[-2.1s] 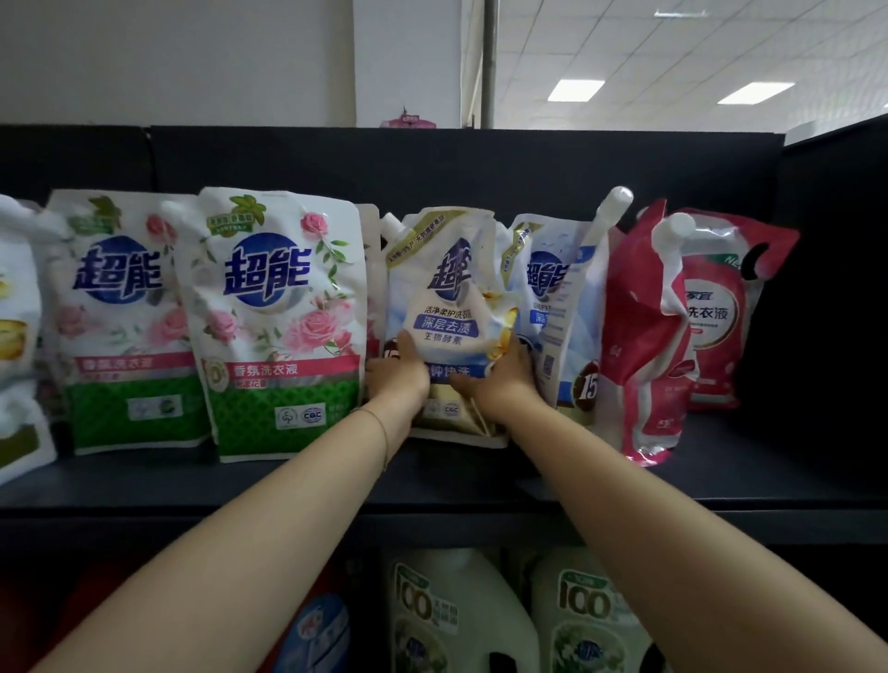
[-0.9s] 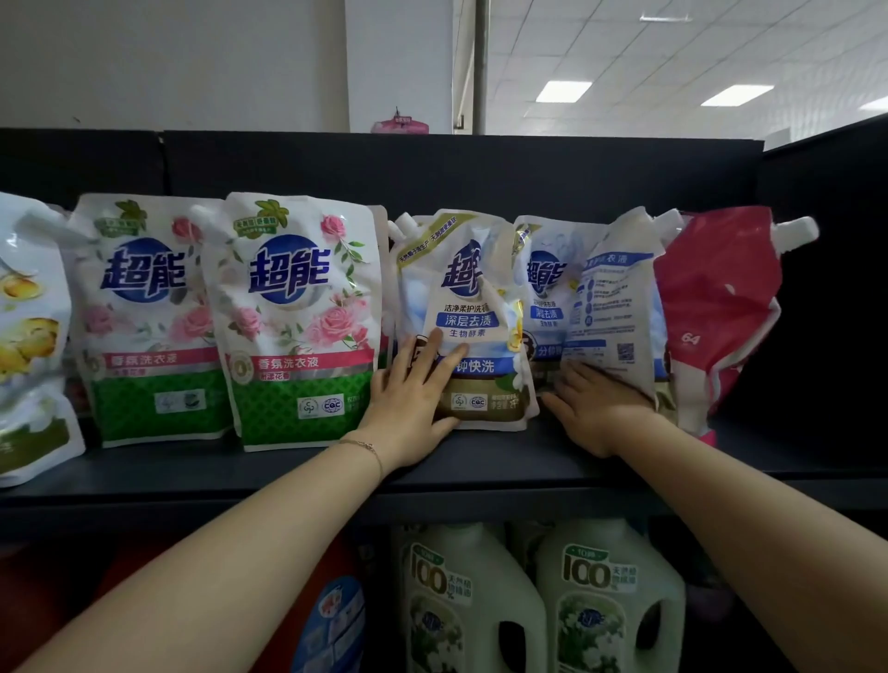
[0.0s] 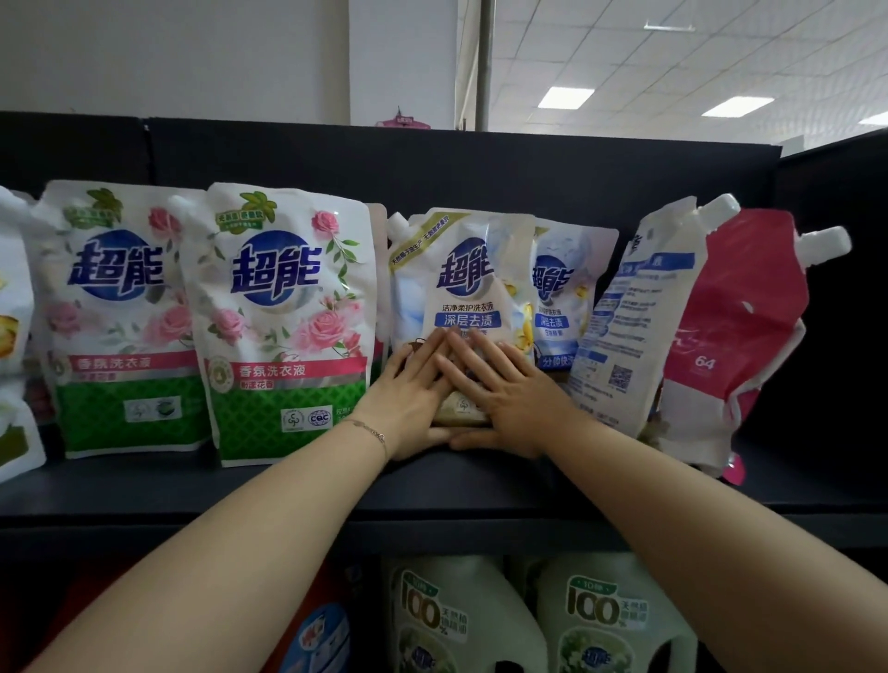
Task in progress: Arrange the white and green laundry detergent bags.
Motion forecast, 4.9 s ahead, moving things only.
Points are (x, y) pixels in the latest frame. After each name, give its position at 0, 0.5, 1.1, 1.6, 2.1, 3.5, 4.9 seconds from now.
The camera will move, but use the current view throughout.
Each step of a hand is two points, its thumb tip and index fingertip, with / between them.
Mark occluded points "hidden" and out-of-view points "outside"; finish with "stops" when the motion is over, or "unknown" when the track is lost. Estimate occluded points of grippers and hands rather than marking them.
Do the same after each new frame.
white and blue detergent pouch: (463, 316) (464, 313) (463, 313) (484, 316) stops
white and blue detergent pouch: (14, 337) (14, 337) (14, 337) (14, 337) outside (30, 313) (459, 327)
left hand: (468, 428)/(466, 343) (465, 403)/(455, 327) (428, 406)/(439, 334) (192, 423)/(199, 398) outside outside (473, 435)/(427, 336)
right hand: (447, 436)/(447, 361) (433, 421)/(437, 336) (452, 374)/(439, 324) (196, 372)/(212, 370) outside outside/(26, 404) (427, 375)/(468, 300)

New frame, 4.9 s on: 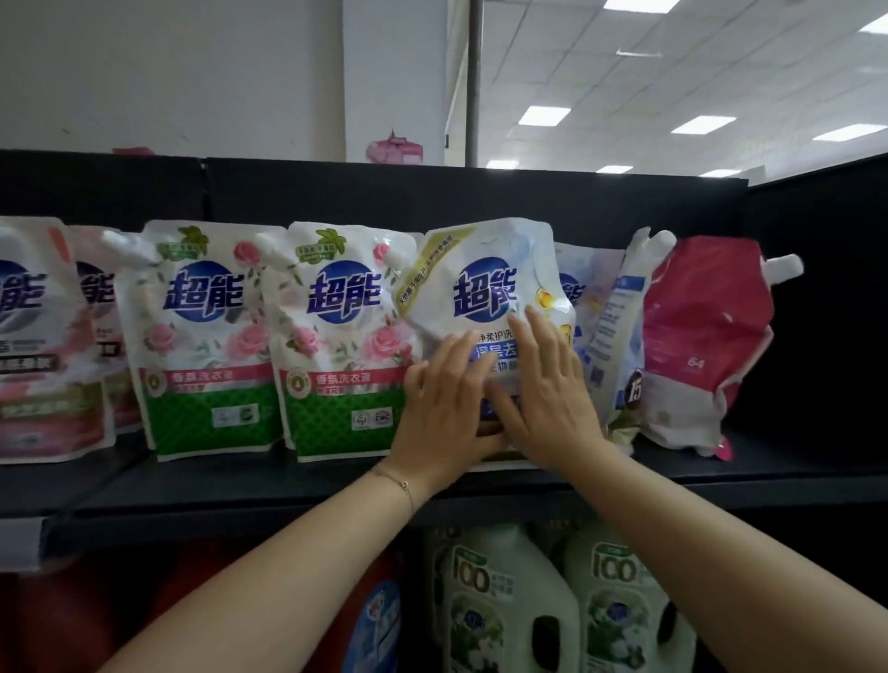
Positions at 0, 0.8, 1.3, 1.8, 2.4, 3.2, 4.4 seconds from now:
white and blue detergent pouch: (620, 337) (620, 337) (620, 337) (620, 337) (624, 341) (602, 333) (620, 331)
pink and white detergent pouch: (705, 344) (705, 344) (705, 344) (705, 344) (705, 344) (723, 335) (767, 342)
left hand: (522, 422)/(483, 344) (491, 406)/(490, 339) (495, 405)/(492, 337) (506, 417)/(502, 340) (633, 409)/(598, 366) (589, 348)/(584, 350) (595, 345)/(587, 348)
right hand: (485, 375)/(513, 314) (474, 366)/(510, 309) (475, 364)/(511, 307) (506, 398)/(516, 341) (635, 419)/(640, 417) (637, 416)/(629, 381) (677, 416)/(656, 397)

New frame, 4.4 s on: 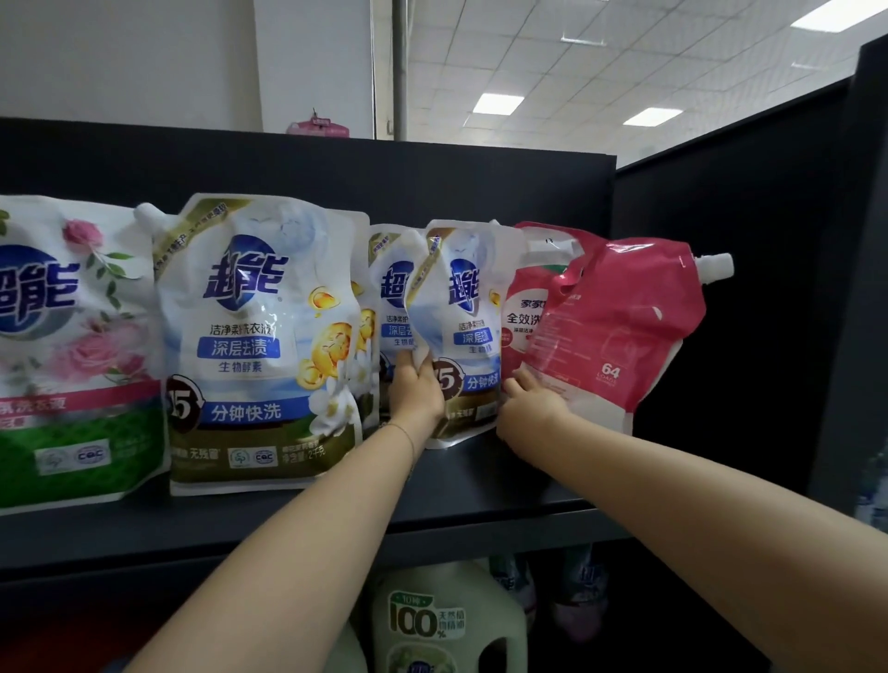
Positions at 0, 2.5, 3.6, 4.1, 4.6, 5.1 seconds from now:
white and blue detergent pouch: (461, 330) (438, 319) stops
pink and white detergent pouch: (610, 340) (606, 344) (592, 339) (603, 352) (570, 345) (564, 335)
left hand: (423, 348)/(424, 351) (427, 381)/(438, 313) (622, 425)/(542, 345) (615, 438)/(543, 338) (541, 404)/(553, 369) (523, 387)/(512, 336)
right hand: (514, 429)/(501, 405) (450, 393)/(463, 339) (603, 384)/(640, 403) (596, 394)/(648, 332) (528, 393)/(553, 320) (523, 382)/(526, 327)

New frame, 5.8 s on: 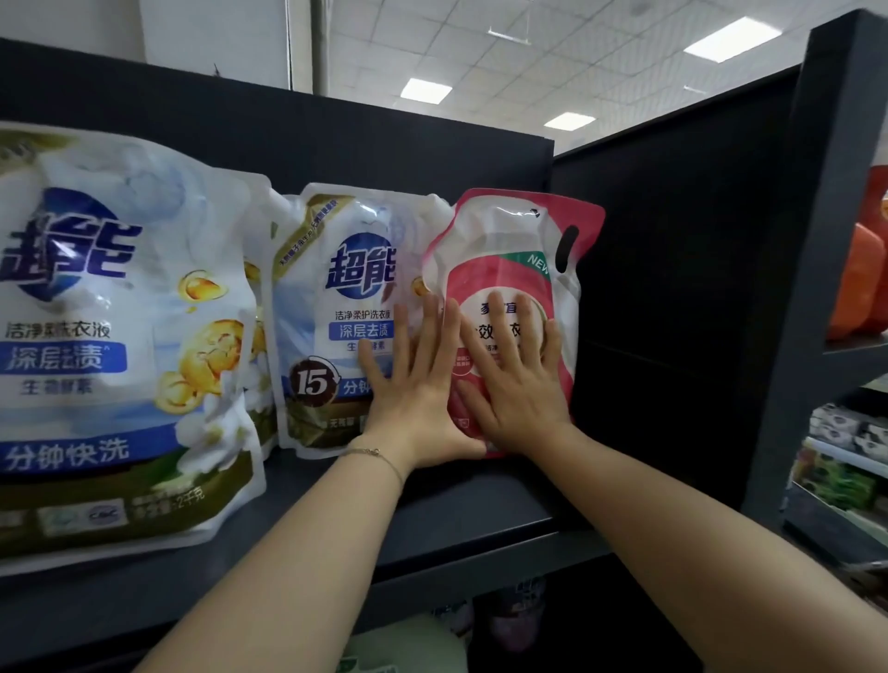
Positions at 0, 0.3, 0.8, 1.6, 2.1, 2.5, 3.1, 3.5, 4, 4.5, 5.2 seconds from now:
white and blue detergent pouch: (108, 347) (108, 347) (108, 347) (143, 336) (149, 337) (161, 370) stops
pink and white detergent pouch: (508, 322) (508, 323) (503, 322) (487, 327) (487, 327) (487, 327) (487, 327) hidden hidden hidden hidden
left hand: (495, 437)/(446, 299) (489, 433)/(441, 302) (440, 442)/(426, 316) (157, 498)/(39, 329) (135, 535)/(58, 335) outside outside outside outside unknown
right hand: (460, 372)/(466, 307) (456, 376)/(461, 315) (446, 388)/(445, 339) (35, 445)/(48, 329) (2, 446)/(33, 325) outside outside outside outside unknown

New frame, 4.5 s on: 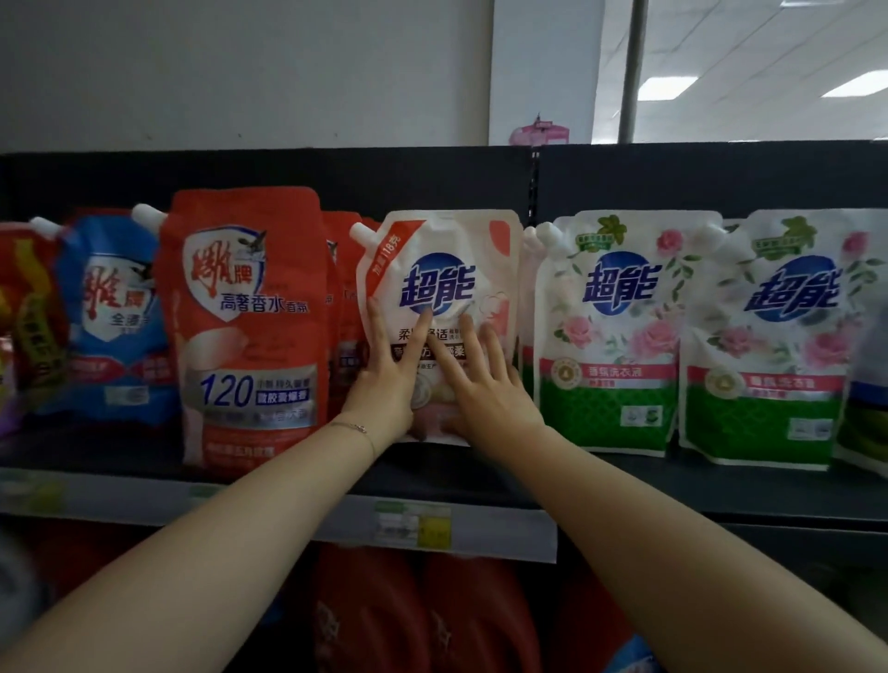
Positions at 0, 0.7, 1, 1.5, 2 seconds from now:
red detergent pouch: (250, 330) (250, 330) (250, 330) (259, 330) (277, 329)
left hand: (416, 407)/(426, 303) (434, 422)/(419, 336) (348, 416)/(340, 354) (254, 466)/(209, 336) (271, 450)/(232, 323)
right hand: (441, 420)/(436, 329) (426, 386)/(429, 338) (336, 371)/(347, 331) (218, 443)/(223, 347) (244, 430)/(235, 345)

